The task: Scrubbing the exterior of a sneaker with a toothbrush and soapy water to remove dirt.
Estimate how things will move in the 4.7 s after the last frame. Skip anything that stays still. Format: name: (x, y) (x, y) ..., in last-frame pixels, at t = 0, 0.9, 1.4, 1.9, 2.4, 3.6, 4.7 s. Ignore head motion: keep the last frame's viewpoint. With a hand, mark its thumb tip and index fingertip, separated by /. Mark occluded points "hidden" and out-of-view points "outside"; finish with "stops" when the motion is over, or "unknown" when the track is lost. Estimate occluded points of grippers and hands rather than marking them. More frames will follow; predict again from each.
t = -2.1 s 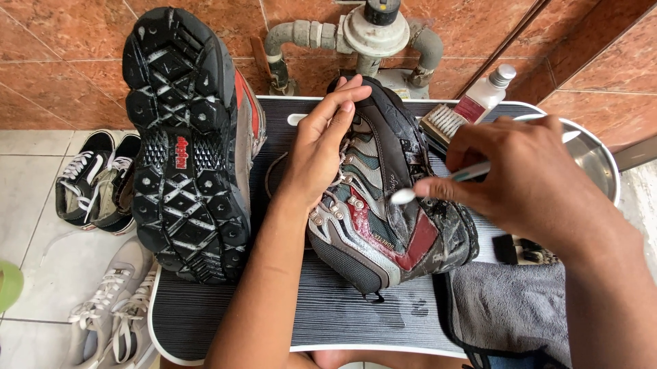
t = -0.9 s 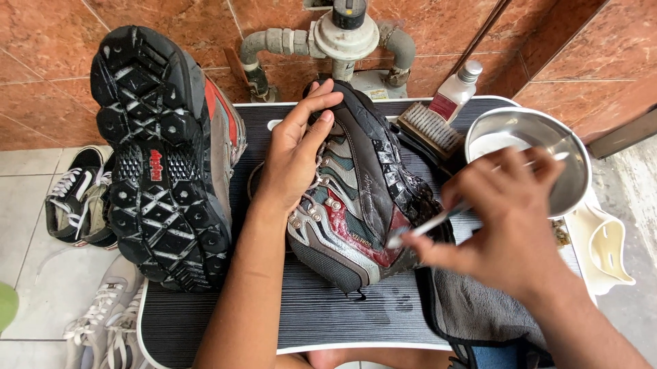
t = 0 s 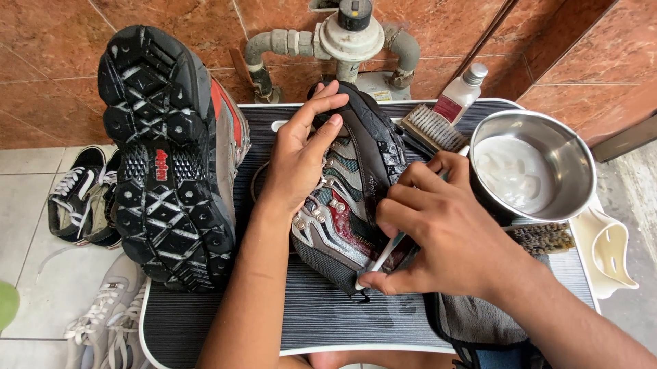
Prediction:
white and teal toothbrush: (406, 232) (463, 208) (444, 180) (429, 110) (425, 91) (440, 117) (452, 127)
left hand: (338, 118)/(348, 98) (344, 122)/(348, 99) (334, 113)/(347, 97) (325, 110)/(344, 94) (299, 103)/(327, 82) (293, 100)/(329, 79) (313, 102)/(353, 95)
right hand: (357, 282)/(397, 237) (413, 250)/(451, 224) (392, 221)/(437, 192) (359, 156)/(415, 116) (353, 133)/(413, 97) (378, 137)/(443, 130) (388, 141)/(441, 124)

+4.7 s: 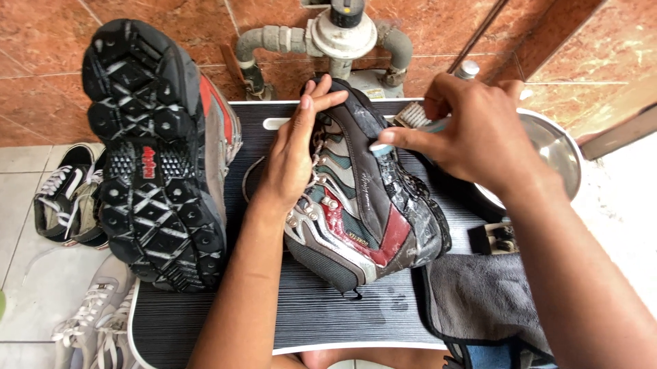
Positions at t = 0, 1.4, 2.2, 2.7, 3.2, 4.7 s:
white and teal toothbrush: (443, 125) (475, 165) (488, 187) (484, 196) (462, 220) (430, 236)
left hand: (304, 100)/(345, 93) (307, 102)/(344, 95) (314, 105)/(349, 98) stops
right hand: (379, 139)/(432, 122) (421, 186)/(467, 179) (434, 224)/(480, 192) (429, 243)/(469, 206) (406, 279)/(442, 238) (381, 290)/(416, 241)

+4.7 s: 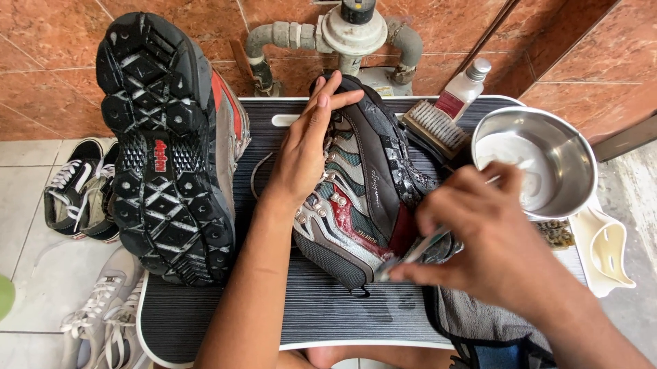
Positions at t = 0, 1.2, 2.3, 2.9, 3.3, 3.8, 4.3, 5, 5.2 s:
white and teal toothbrush: (439, 234) (555, 175) (540, 213) (480, 239) (466, 186) (442, 119) (450, 92) (457, 95) (450, 120)
left hand: (323, 98)/(361, 92) (323, 99)/(359, 93) (324, 98)/(360, 94) (356, 124)/(345, 91) (338, 123)/(336, 86) (344, 128)/(344, 82) (350, 132)/(356, 83) stops
right hand: (389, 286)/(425, 238) (574, 188)/(553, 180) (549, 239)/(553, 226) (478, 252)/(457, 231) (430, 202)/(446, 196) (392, 156)/(430, 140) (388, 126)/(435, 105) (393, 143)/(435, 115) (395, 170)/(428, 144)

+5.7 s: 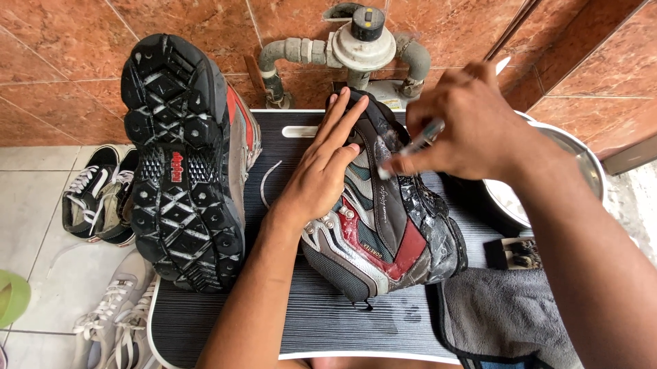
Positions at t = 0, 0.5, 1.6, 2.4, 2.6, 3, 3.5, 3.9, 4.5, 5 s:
white and teal toothbrush: (439, 125) (448, 126) (446, 119) (432, 205) (461, 118) (466, 153) (484, 183) (474, 173) (452, 121) (450, 115)
right hand: (387, 174)/(419, 151) (382, 178)/(427, 157) (385, 168)/(422, 138) (396, 263)/(417, 223) (392, 156)/(435, 136) (406, 193)/(441, 170) (434, 233)/(464, 211) (422, 212)/(452, 194) (387, 157)/(429, 139) (383, 140)/(423, 132)

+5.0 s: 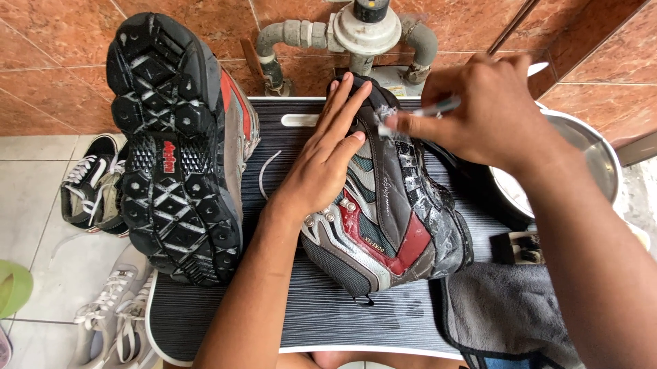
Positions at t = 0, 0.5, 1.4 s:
white and teal toothbrush: (457, 103) (464, 91) (467, 116)
right hand: (385, 129)/(428, 120) (388, 110)/(438, 99) (393, 137)/(444, 127)

